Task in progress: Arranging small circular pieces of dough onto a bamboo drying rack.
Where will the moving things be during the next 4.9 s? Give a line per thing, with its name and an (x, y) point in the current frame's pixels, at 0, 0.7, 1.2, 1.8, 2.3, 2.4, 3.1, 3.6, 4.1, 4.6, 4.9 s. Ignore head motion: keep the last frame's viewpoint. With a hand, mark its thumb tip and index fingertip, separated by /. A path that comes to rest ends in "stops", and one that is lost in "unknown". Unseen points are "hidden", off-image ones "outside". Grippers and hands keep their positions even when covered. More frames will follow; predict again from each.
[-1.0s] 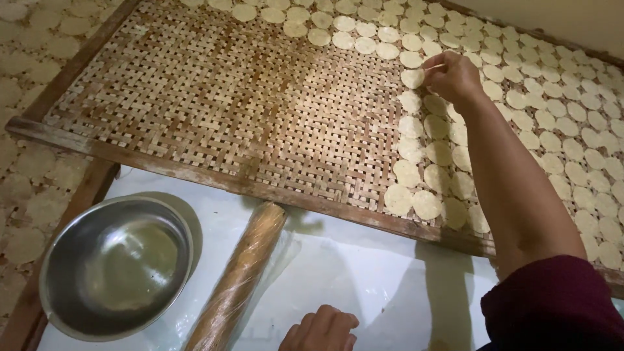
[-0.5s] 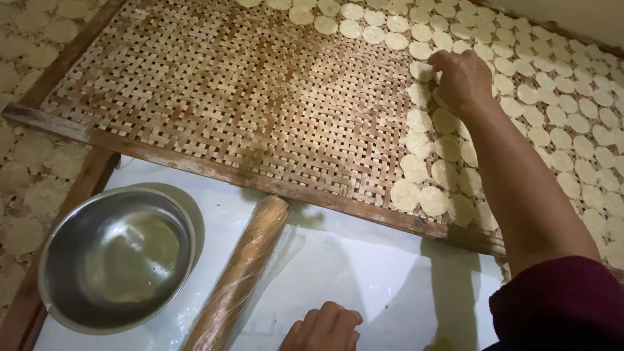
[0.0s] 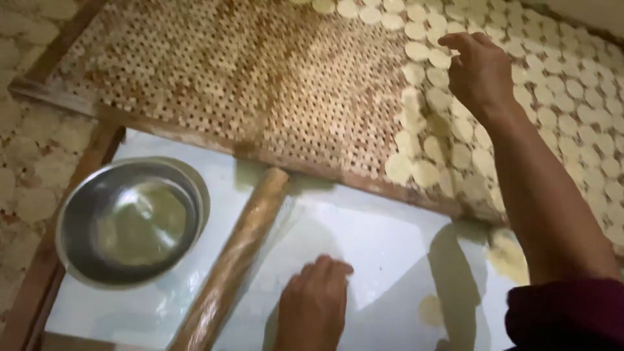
small round dough disc: (432, 310) (447, 312) (443, 308) (440, 304) (440, 304) (438, 306) (436, 313) (420, 285) (413, 282) (422, 259) (440, 105)
left hand: (339, 284)/(348, 275) (375, 269)/(353, 272) (366, 273)/(361, 268) (363, 277)/(360, 269) (360, 278)/(358, 268) (358, 279)/(357, 269) (357, 278)/(357, 268) (391, 265)/(396, 240) (379, 256)/(392, 238) (382, 280)/(376, 244) (367, 294)/(369, 253)
right hand: (458, 62)/(445, 43) (448, 320)/(452, 301) (446, 311)/(443, 287) (473, 296)/(456, 283) (460, 305)/(460, 302) (457, 307)/(456, 305) (453, 313)/(450, 309) (447, 276)/(432, 269) (435, 275)/(416, 254) (440, 258)/(426, 226) (464, 98)/(453, 83)

